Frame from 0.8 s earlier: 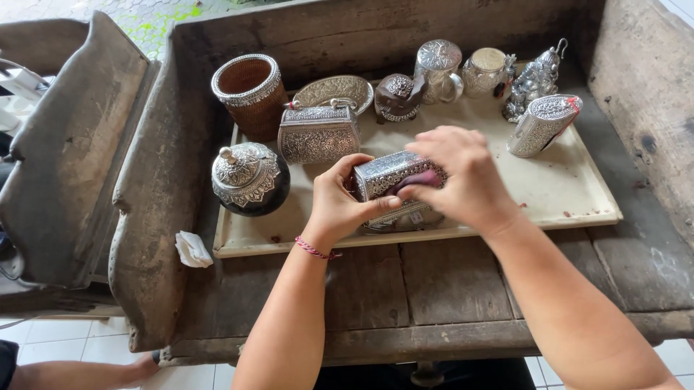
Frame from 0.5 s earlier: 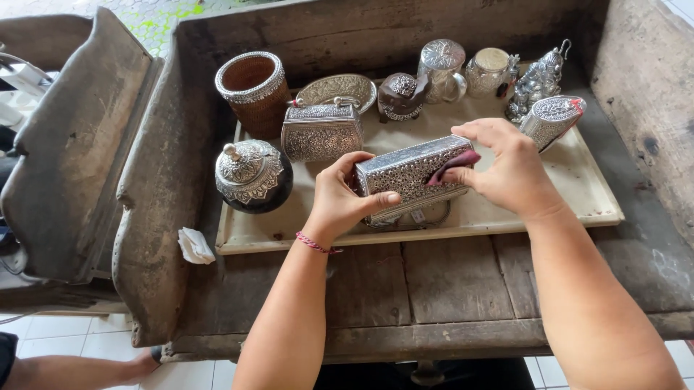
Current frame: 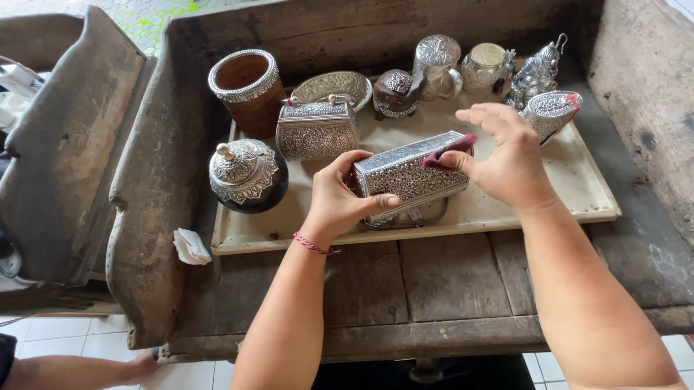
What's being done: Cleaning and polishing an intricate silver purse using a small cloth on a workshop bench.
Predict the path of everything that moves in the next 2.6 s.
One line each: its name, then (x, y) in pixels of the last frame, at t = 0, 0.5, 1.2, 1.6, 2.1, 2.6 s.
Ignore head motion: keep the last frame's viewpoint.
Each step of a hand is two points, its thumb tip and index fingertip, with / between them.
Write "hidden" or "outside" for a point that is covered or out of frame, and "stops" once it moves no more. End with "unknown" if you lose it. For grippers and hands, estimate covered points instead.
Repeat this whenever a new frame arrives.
small maroon polishing cloth: (449, 152) (438, 169) (405, 182) (426, 188) (421, 181) (417, 167)
right hand: (440, 158)/(458, 116) (425, 181)/(444, 124) (385, 188)/(399, 135) (427, 188)/(430, 122) (406, 192)/(417, 129) (407, 178)/(429, 115)

